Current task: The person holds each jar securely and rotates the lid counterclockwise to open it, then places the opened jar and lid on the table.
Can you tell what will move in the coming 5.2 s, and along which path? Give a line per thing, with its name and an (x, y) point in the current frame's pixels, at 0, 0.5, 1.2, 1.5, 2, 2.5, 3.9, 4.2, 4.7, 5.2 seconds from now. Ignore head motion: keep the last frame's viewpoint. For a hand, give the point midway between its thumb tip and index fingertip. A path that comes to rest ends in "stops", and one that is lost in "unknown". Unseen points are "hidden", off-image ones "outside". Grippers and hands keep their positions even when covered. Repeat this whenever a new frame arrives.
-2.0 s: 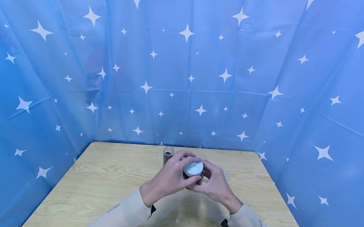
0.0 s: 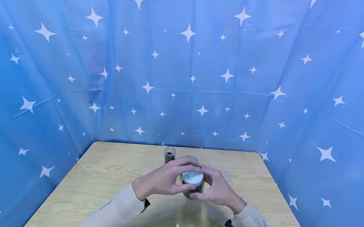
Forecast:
left hand: (203, 180) (204, 178) (205, 173) (204, 173) (201, 176) (200, 181) (200, 182) (201, 179) (203, 175) (205, 174)

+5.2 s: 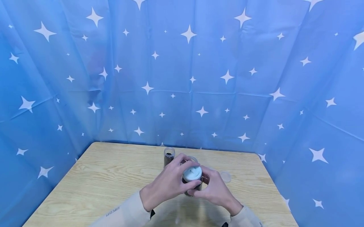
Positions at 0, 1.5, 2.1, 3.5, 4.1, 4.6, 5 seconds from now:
light blue round lid: (192, 173) (191, 181) (190, 182) (190, 173) (189, 172) (188, 170) (184, 170)
rounded glass jar with dark contents: (193, 186) (192, 193) (191, 195) (191, 187) (191, 187) (194, 183) (198, 179)
left hand: (204, 175) (199, 185) (197, 186) (201, 176) (201, 174) (201, 172) (197, 171)
right hand: (192, 180) (193, 189) (192, 190) (191, 183) (191, 182) (193, 181) (197, 176)

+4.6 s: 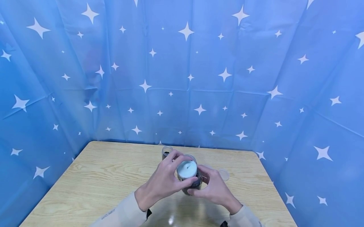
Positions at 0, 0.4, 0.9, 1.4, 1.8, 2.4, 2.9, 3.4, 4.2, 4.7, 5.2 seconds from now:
light blue round lid: (187, 169) (182, 169) (178, 173) (186, 189) (195, 197) (203, 200) (203, 200) (202, 200) (202, 200) (202, 200) hidden
rounded glass jar with dark contents: (193, 182) (196, 178) (200, 173) (208, 167) (210, 166) (211, 166) (211, 167) (211, 169) (200, 177) (191, 185) (180, 189)
left hand: (199, 171) (195, 170) (189, 174) (197, 190) (204, 197) (211, 203) (211, 203) (201, 193) (183, 177) (177, 171) (172, 170)
right hand: (192, 179) (196, 175) (201, 170) (209, 163) (212, 162) (214, 162) (213, 163) (213, 166) (202, 174) (192, 183) (181, 188)

